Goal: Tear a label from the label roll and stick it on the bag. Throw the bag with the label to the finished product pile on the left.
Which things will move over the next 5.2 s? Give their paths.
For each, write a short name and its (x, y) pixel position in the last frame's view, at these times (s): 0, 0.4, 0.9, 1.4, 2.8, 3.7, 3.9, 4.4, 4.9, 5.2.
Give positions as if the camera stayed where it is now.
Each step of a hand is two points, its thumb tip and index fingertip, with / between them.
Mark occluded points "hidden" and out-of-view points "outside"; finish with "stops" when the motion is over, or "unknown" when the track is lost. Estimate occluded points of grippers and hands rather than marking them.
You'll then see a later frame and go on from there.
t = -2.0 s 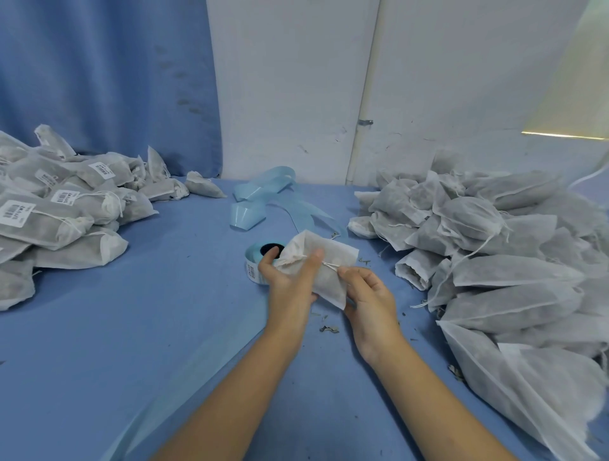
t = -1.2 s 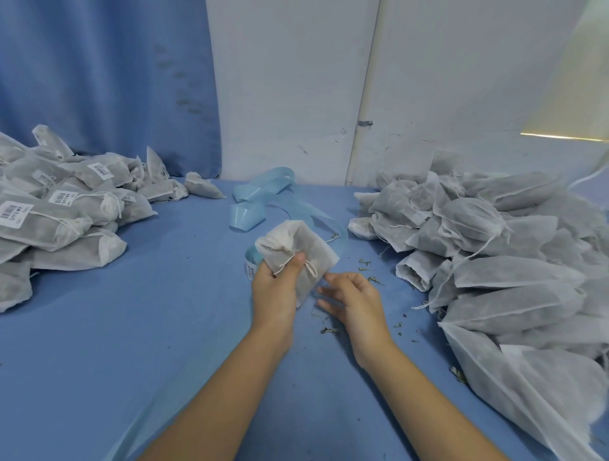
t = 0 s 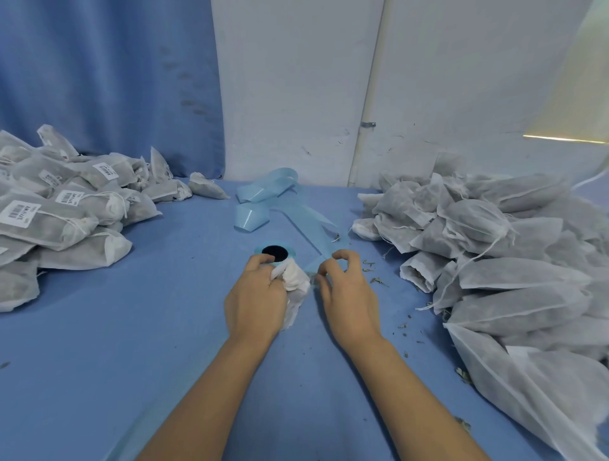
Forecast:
white non-woven drawstring bag: (293, 289) (297, 289) (309, 305) (309, 304) (301, 259) (319, 248) (320, 250) (318, 247) (128, 237) (128, 237)
blue roll of barcode labels: (274, 258) (266, 262) (264, 267) stops
white barcode label: hidden (322, 275) hidden hidden (309, 288) (325, 269) (323, 272) (321, 269) (122, 221) (122, 221)
left hand: (265, 279)/(280, 268) (272, 279)/(289, 281) (302, 297)/(323, 288) (300, 297)/(319, 285) (304, 263)/(302, 250) (324, 263)/(328, 260) (318, 266)/(325, 263) (315, 262)/(318, 276) (285, 234)/(283, 221) (318, 248)/(332, 243)
right hand: (323, 271)/(326, 276) (343, 267)/(342, 271) (320, 279)/(327, 259) (337, 269)/(330, 269) (320, 276)/(333, 233) (321, 262)/(323, 265) (330, 256)/(324, 264) (331, 257)/(323, 262) (339, 270)/(326, 272) (369, 265)/(378, 242)

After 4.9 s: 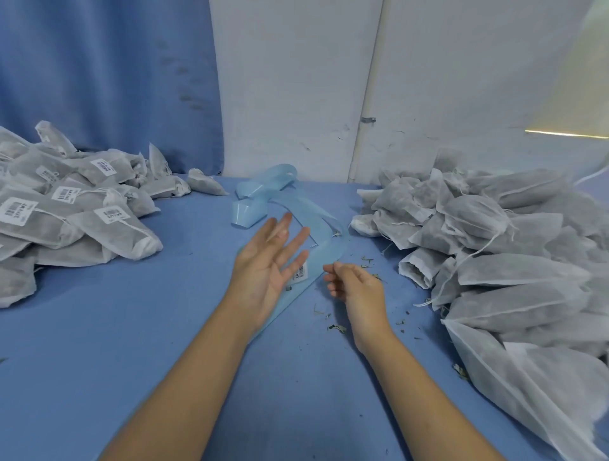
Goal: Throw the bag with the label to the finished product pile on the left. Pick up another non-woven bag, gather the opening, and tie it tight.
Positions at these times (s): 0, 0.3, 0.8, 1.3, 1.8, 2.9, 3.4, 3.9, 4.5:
white non-woven drawstring bag: (400, 200) (400, 200) (400, 200) (311, 230) (325, 241) (353, 259) (339, 259) (332, 251) (333, 250)
left hand: (282, 230)/(281, 216) (316, 244)/(330, 239) (322, 248)/(337, 241) (315, 239)/(322, 246) (321, 268)/(327, 263) (327, 271)/(334, 257) (323, 272)/(323, 281) (318, 268)/(326, 272) (324, 280)/(338, 267)
right hand: (337, 266)/(324, 269) (367, 261)/(377, 239) (378, 262)/(392, 235) (346, 272)/(328, 249) (334, 271)/(353, 230) (342, 269)/(359, 242) (341, 269)/(353, 246) (331, 260)/(324, 276) (326, 277)/(321, 280)

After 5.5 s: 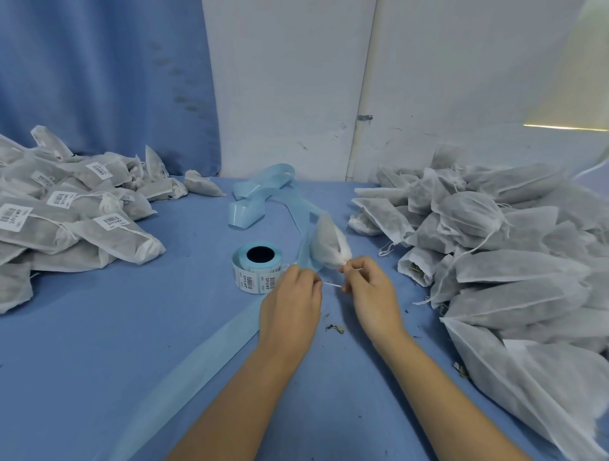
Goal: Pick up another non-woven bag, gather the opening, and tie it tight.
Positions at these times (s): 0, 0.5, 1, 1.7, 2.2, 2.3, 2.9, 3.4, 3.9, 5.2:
white non-woven drawstring bag: (329, 243) (301, 246) (305, 247) (326, 261) (328, 256) (327, 254) (330, 255) (327, 256) (329, 259) (315, 253)
left hand: (315, 273)/(312, 277) (320, 284)/(330, 264) (324, 274)/(332, 278) (312, 263)/(317, 274) (313, 266)/(316, 271) (313, 264)/(315, 269) (322, 267)/(327, 271) (323, 272)/(330, 277) (329, 275)/(336, 278) (284, 251)/(291, 234)
right hand: (348, 266)/(343, 273) (340, 282)/(330, 256) (342, 270)/(327, 254) (327, 269)/(327, 266) (320, 280)/(324, 283) (320, 282)/(324, 284) (332, 263)/(326, 274) (346, 266)/(345, 269) (354, 263)/(360, 262) (331, 266)/(343, 269)

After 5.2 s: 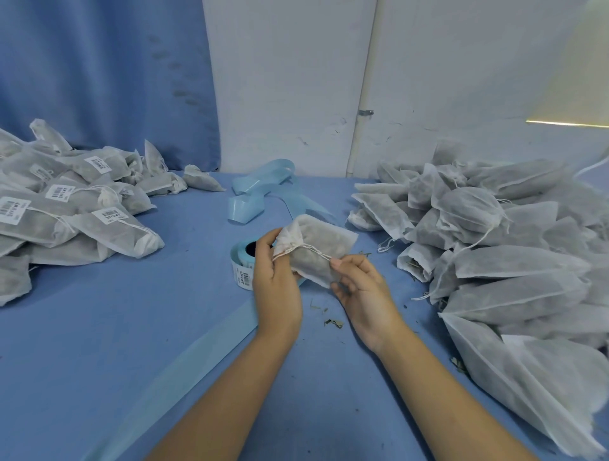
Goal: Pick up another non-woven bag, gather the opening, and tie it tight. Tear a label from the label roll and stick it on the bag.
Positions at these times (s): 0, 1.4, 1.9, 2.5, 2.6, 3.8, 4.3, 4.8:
white non-woven drawstring bag: (314, 248) (297, 271) (324, 288) (311, 290) (312, 291) (299, 268) stops
blue roll of barcode labels: (247, 263) (252, 257) (263, 259) stops
white barcode label: hidden hidden hidden hidden hidden (337, 280) (308, 292) (311, 288)
left hand: (283, 245)/(290, 228) (281, 268)/(277, 281) (317, 278)/(332, 267) (303, 285)/(302, 282) (302, 285)/(301, 286) (296, 261)/(298, 245) (306, 265)/(308, 245) (304, 258)/(306, 244)
right hand: (330, 261)/(342, 264) (325, 282)/(318, 278) (334, 271)/(339, 253) (328, 271)/(330, 248) (328, 272)/(327, 253) (350, 274)/(353, 243) (320, 279)/(316, 243) (293, 281)/(329, 239)

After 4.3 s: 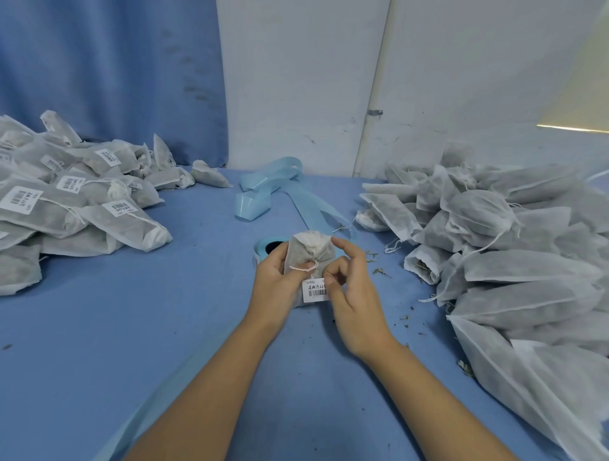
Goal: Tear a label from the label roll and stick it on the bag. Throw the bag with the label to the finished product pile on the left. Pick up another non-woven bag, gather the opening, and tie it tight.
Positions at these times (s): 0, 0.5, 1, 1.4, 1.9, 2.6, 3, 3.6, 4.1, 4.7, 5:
white non-woven drawstring bag: (310, 265) (309, 264) (342, 249) (334, 251) (335, 245) (78, 160) stops
white non-woven drawstring bag: (426, 262) (426, 262) (426, 262) (426, 262) (426, 262) (426, 262) (426, 262) (352, 246) (339, 250) (352, 256) (349, 247)
white barcode label: (316, 290) (318, 287) (346, 268) (338, 265) (340, 259) (66, 153) stops
left hand: (314, 263)/(317, 243) (312, 256)/(315, 242) (338, 258)/(339, 258) (326, 263)/(332, 260) (328, 262)/(327, 272) (325, 250)/(338, 247) (337, 262)/(352, 268) (326, 258)/(314, 237) (316, 259)/(315, 254) (322, 263)/(326, 265) (326, 263)/(332, 261)
right hand: (328, 278)/(325, 242) (301, 279)/(337, 238) (327, 260)/(333, 259) (346, 251)/(329, 255) (358, 247)/(337, 253) (372, 259)/(396, 239) (396, 265)/(422, 253) (348, 268)/(346, 236) (347, 262)/(348, 239) (370, 262)/(370, 240) (371, 264)/(356, 238)

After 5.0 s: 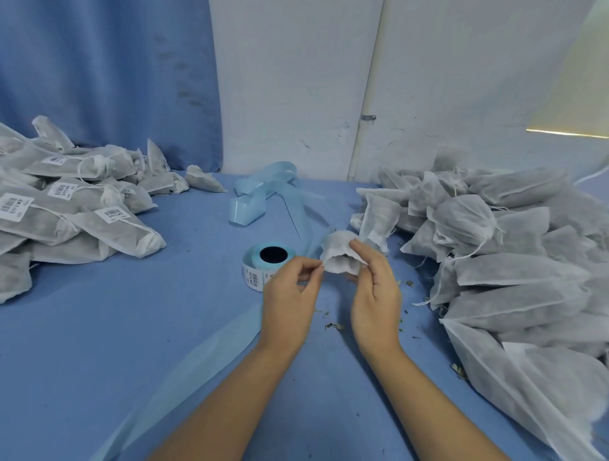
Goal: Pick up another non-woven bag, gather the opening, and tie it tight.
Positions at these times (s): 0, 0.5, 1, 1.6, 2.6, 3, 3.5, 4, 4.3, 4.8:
white non-woven drawstring bag: (343, 252) (359, 236) (324, 255) (320, 253) (312, 249) (321, 245) (324, 244) (335, 242) stops
left hand: (321, 268)/(326, 266) (315, 278)/(319, 260) (316, 270)/(313, 241) (300, 245)/(293, 262) (320, 252)/(320, 256) (313, 243)/(316, 248) (311, 249)/(312, 244) (326, 271)/(340, 250) (333, 285)/(348, 260) (332, 292)/(349, 265)
right hand: (365, 268)/(350, 243) (380, 261)/(374, 233) (333, 278)/(336, 244) (339, 264)/(340, 258) (319, 274)/(321, 279) (326, 294)/(339, 301) (314, 291)/(313, 291) (331, 268)/(325, 267) (340, 273)/(335, 274) (343, 271)/(339, 271)

